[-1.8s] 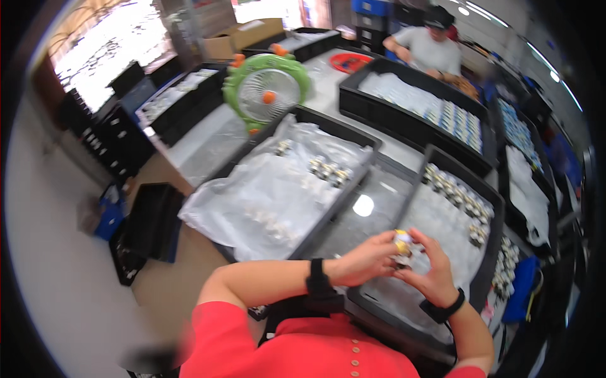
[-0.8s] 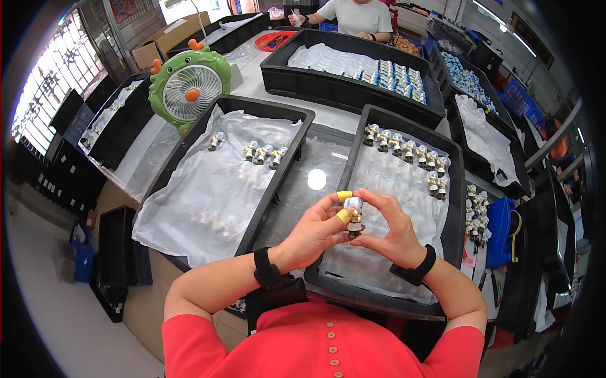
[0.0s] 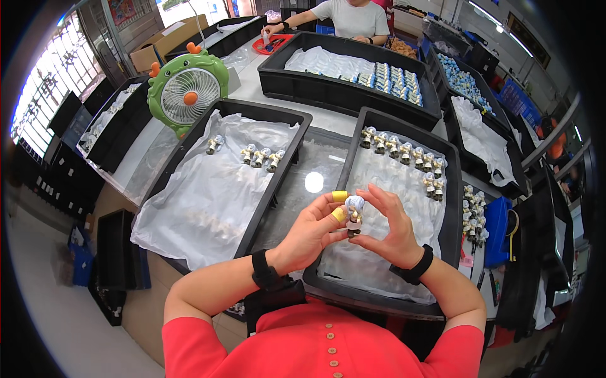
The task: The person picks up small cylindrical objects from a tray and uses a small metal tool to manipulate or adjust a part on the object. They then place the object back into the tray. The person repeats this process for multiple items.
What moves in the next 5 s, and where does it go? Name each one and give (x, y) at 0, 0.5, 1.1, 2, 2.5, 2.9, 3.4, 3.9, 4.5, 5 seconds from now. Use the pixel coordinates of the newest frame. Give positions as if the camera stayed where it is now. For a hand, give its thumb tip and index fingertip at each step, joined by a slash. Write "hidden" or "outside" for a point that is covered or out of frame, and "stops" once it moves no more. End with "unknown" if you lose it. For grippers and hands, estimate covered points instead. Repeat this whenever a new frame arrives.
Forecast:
small white-haired figurine: (354, 215) (353, 215) (359, 219) (351, 222) (290, 138) (233, 139) (237, 143) (242, 147) (239, 148) (237, 149)
left hand: (340, 207)/(349, 196) (350, 214)/(353, 196) (345, 211)/(354, 199) (348, 212)/(364, 204) (292, 133)/(296, 129) (238, 139)/(230, 136) (244, 143)/(235, 140) (242, 149)/(236, 142) (247, 155)/(248, 144) (297, 189)/(301, 173)
right hand: (355, 240)/(370, 184) (358, 237)/(369, 192) (359, 239)/(377, 187) (357, 243)/(373, 187) (371, 237)/(399, 173) (370, 230)/(396, 168) (372, 227)/(396, 167) (374, 224)/(396, 166) (374, 215)/(388, 169) (425, 192)/(418, 174)

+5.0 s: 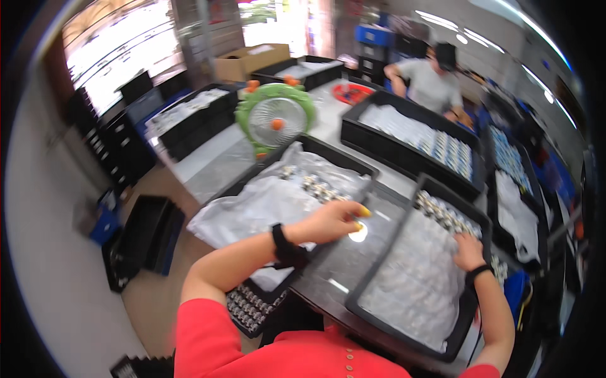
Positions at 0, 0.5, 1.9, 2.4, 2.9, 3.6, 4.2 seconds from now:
left hand: (356, 229)/(361, 216) (400, 272)/(408, 266) (392, 261)/(398, 250) (396, 263)/(400, 245) (390, 256)/(399, 247) (389, 247)/(404, 252) (386, 246)/(403, 251)
right hand: (455, 255)/(452, 238) (461, 251)/(460, 238) (396, 282)/(411, 243) (397, 279)/(409, 247) (395, 283)/(414, 242) (391, 287)/(420, 235) (391, 285)/(416, 234)

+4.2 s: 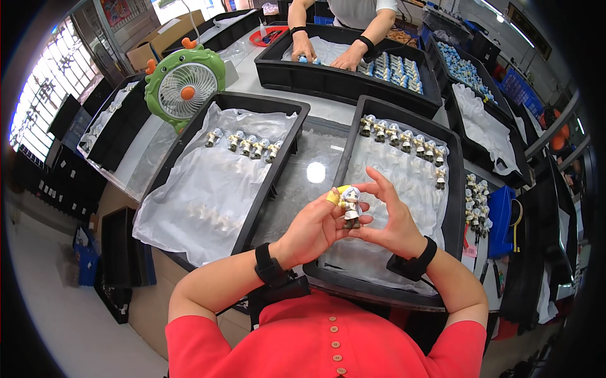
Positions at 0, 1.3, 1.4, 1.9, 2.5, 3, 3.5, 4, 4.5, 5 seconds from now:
left hand: (336, 191)/(359, 192) (335, 189)/(357, 191) (334, 187)/(356, 190) (346, 196)/(361, 194) (342, 195)/(368, 200) (343, 196)/(368, 200) (353, 214)/(346, 176) (356, 232)/(359, 183) (360, 235)/(362, 191) (360, 224)/(359, 190)
right hand: (355, 234)/(370, 169) (358, 228)/(367, 174) (359, 227)/(366, 175) (369, 213)/(375, 172) (353, 238)/(378, 171) (354, 236)/(386, 170) (359, 229)/(374, 171) (366, 218)/(360, 193) (363, 217)/(359, 198) (371, 215)/(372, 182)

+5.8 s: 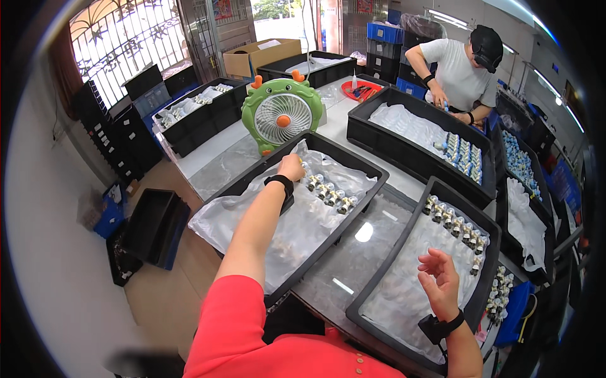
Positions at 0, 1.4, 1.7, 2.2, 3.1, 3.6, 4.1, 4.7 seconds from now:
small white-haired figurine: (301, 165) (308, 177) stops
small white-haired figurine: (476, 266) (476, 266) (476, 266) (476, 266) (476, 266) (460, 266) (432, 265) (412, 270)
left hand: (301, 171)/(297, 166) (295, 173)/(296, 168) (295, 175)/(298, 169) (293, 172)/(297, 168) (288, 170)/(296, 159) (360, 290)/(377, 280) (403, 268)/(405, 251) (401, 272)/(410, 254)
right hand: (420, 275)/(430, 251) (417, 275)/(417, 264) (416, 274)/(416, 265) (416, 273)/(416, 265) (415, 269)/(413, 264) (470, 278)/(476, 258) (424, 281)/(440, 235) (399, 291)/(422, 246)

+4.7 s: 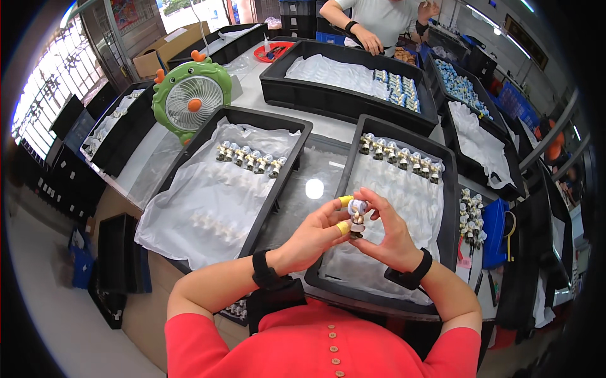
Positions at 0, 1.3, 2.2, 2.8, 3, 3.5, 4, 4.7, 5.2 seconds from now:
left hand: (350, 223)/(356, 201) (348, 229)/(348, 197) (339, 214)/(356, 212) (339, 212)/(360, 212) (340, 210)/(360, 212) (340, 210)/(362, 210) (341, 213)/(360, 209) (341, 214)/(355, 202) (347, 220)/(353, 201)
right hand: (356, 243)/(365, 189) (355, 235)/(358, 195) (358, 242)/(353, 203) (358, 243)/(358, 198) (358, 243)/(360, 195) (357, 245)/(363, 189) (354, 246)/(367, 187) (355, 242)/(363, 190) (355, 241)/(356, 195)

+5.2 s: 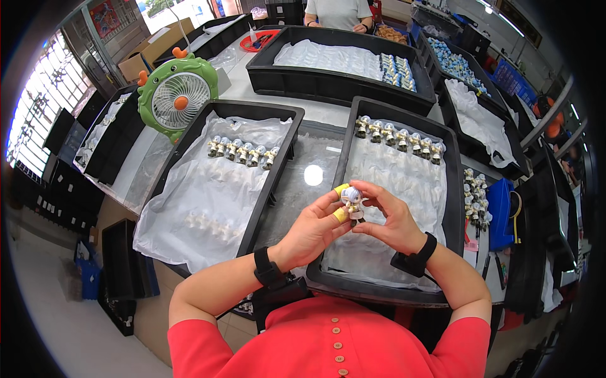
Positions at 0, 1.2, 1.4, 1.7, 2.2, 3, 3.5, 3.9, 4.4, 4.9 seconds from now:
small white-haired figurine: (353, 205) (359, 196) (359, 198) (357, 200) (355, 204) (378, 211) (383, 217) (360, 214) (354, 205) (354, 204)
left hand: (346, 210)/(352, 188) (350, 221)/(349, 188) (351, 222)/(349, 186) (350, 222)/(350, 187) (348, 220)/(346, 184) (342, 212)/(344, 192) (348, 226)/(353, 206) (353, 223)/(355, 194) (339, 206)/(348, 184) (339, 206)/(347, 185)
right hand: (357, 231)/(355, 183) (366, 218)/(358, 174) (362, 222)/(359, 173) (359, 226)/(360, 177) (358, 228)/(359, 182) (380, 199)/(377, 166) (392, 224)/(390, 210) (363, 229)/(371, 213) (361, 232)/(370, 203) (365, 228)/(374, 201)

